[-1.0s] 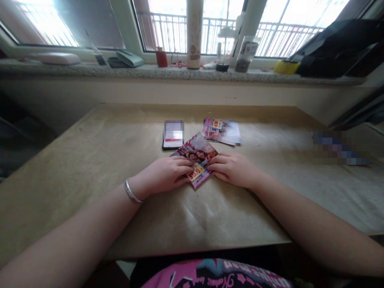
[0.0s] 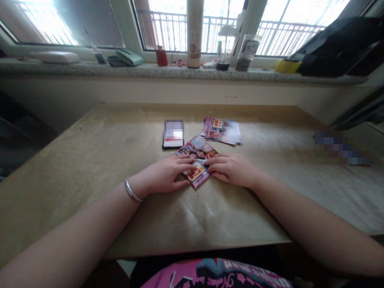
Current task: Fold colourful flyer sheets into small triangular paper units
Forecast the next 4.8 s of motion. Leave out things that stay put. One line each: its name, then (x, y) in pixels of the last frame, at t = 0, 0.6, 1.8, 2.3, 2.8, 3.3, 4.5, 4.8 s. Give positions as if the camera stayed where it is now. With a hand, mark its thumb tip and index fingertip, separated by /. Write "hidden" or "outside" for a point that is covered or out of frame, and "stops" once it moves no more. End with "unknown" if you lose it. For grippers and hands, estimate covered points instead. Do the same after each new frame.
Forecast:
colourful flyer sheet: (198, 159) (197, 155) (197, 155) (197, 155) (196, 154) (196, 154) (196, 150) (196, 149)
left hand: (188, 182)/(198, 169) (189, 180)/(191, 173) (191, 162)/(184, 168) (189, 161)/(184, 166) (188, 160)/(182, 163) (186, 159)/(182, 161) (186, 166)/(187, 162) (187, 165)/(186, 162)
right hand: (213, 174)/(209, 174) (214, 169)/(212, 171) (211, 166)/(207, 165) (210, 167)/(205, 167) (209, 167)/(204, 166) (209, 166)/(204, 166) (210, 161)/(205, 161) (210, 161)/(205, 160)

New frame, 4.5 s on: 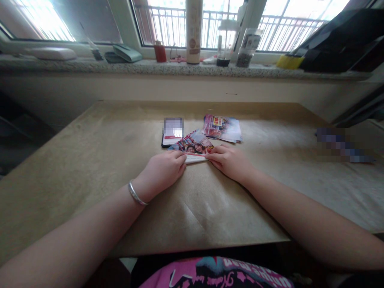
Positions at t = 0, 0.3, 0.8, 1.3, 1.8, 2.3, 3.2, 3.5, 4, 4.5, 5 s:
left hand: (185, 165)/(186, 160) (186, 163)/(185, 160) (188, 163)/(188, 157) (188, 163)/(187, 158) (190, 165)/(191, 158) (196, 170)/(195, 157) stops
right hand: (210, 160)/(205, 159) (210, 159)/(205, 158) (209, 160)/(204, 158) (210, 159)/(205, 158) (211, 158)/(206, 158) (212, 159)/(207, 159) (220, 158)/(217, 161) (224, 158)/(218, 160) (230, 158)/(222, 160) (233, 154)/(227, 155) (220, 157)/(215, 159)

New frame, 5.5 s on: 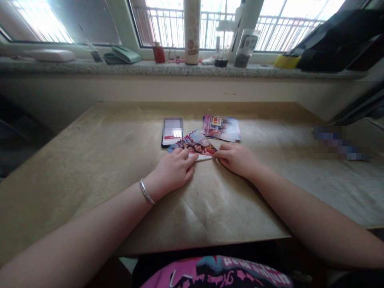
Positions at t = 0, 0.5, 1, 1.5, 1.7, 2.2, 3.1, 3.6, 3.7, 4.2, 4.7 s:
left hand: (194, 167)/(197, 157) (195, 167)/(197, 157) (196, 167)/(197, 158) (195, 168)/(197, 157) (195, 168)/(197, 157) (196, 168)/(198, 157) (196, 167)/(198, 157) (195, 169)/(198, 157) (194, 172)/(199, 158) (194, 174)/(199, 161) (183, 170)/(195, 164)
right hand: (219, 156)/(213, 158) (215, 157)/(207, 160) (216, 160)/(209, 161) (225, 157)/(218, 159) (227, 157)/(221, 159) (232, 156)/(226, 159) (217, 161)/(209, 162) (212, 163)/(203, 162) stops

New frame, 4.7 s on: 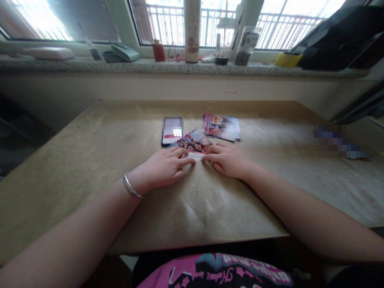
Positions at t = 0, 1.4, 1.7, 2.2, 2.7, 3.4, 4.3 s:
colourful flyer sheet: (194, 146) (193, 147) (194, 146) (194, 146) (194, 147) (196, 147) (206, 153)
left hand: (183, 169)/(195, 163) (169, 163)/(179, 168) (177, 168)/(188, 164) (174, 165)/(185, 168) (170, 163)/(178, 169) (185, 163)/(192, 161) (189, 163)/(196, 165)
right hand: (213, 161)/(202, 161) (212, 162)/(201, 161) (210, 163)/(199, 162) (225, 158)/(215, 158) (231, 155)/(224, 158) (230, 148)/(222, 147) (219, 152)/(214, 140)

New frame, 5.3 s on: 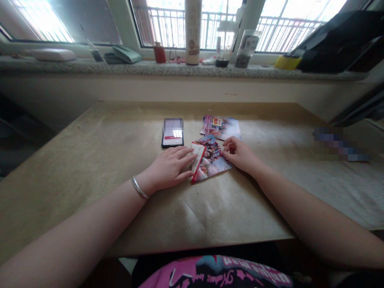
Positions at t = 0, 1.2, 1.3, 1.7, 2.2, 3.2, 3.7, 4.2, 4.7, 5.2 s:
colourful flyer sheet: (208, 158) (206, 151) (205, 150) (204, 151) (213, 153) (216, 155) (217, 156) (210, 156) stops
left hand: (194, 173)/(198, 157) (189, 160)/(188, 162) (189, 160)/(188, 162) (190, 166)/(199, 163) (193, 173)/(202, 163) (193, 172)/(202, 161) (192, 172)/(203, 162) stops
right hand: (220, 153)/(224, 148) (223, 160)/(213, 157) (225, 161)/(212, 158) (215, 166)/(209, 166) (222, 161)/(220, 165) (223, 154)/(228, 160) (225, 155)/(226, 156) (212, 159)/(214, 160) (215, 157)/(217, 160) (215, 157)/(218, 159)

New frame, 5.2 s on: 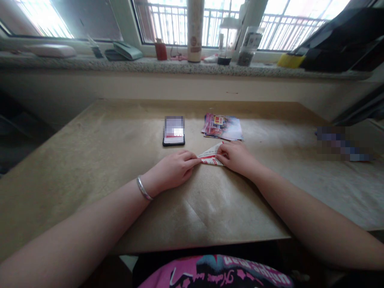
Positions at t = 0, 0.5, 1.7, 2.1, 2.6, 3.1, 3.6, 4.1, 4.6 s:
colourful flyer sheet: (211, 156) (204, 155) stops
left hand: (193, 168)/(203, 163) (194, 160)/(195, 161) (193, 163)/(197, 162) (195, 164)/(199, 163) (193, 164)/(198, 162) (192, 164)/(197, 162) (190, 163)/(195, 162) (185, 163)/(190, 163) (183, 161)/(187, 163)
right hand: (216, 156)/(219, 158) (206, 155)/(212, 157) (206, 155)/(209, 156) (201, 156)/(207, 156) (204, 155)/(207, 158) stops

